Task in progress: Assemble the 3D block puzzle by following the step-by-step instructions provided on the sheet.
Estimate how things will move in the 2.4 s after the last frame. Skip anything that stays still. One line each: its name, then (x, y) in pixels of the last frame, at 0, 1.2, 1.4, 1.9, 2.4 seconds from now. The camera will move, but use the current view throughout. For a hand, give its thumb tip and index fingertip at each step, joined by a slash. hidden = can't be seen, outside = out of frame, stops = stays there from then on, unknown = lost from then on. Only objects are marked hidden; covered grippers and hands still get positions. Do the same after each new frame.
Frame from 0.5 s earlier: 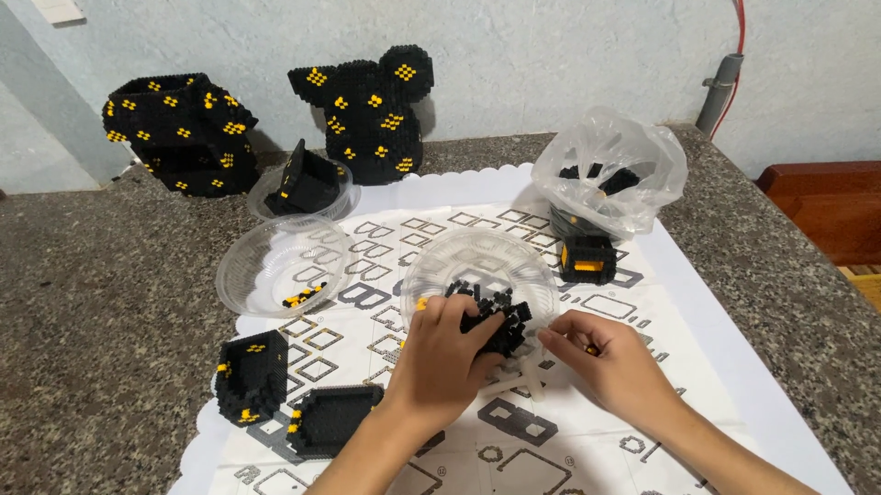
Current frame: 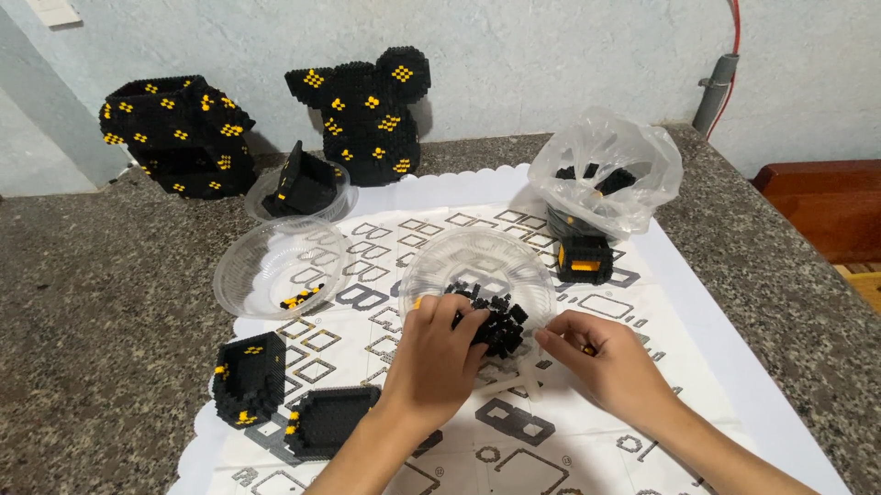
left hand: (482, 346)/(484, 315) (459, 334)/(477, 327) (464, 349)/(484, 358) (488, 355)/(492, 347) (489, 349)/(489, 347)

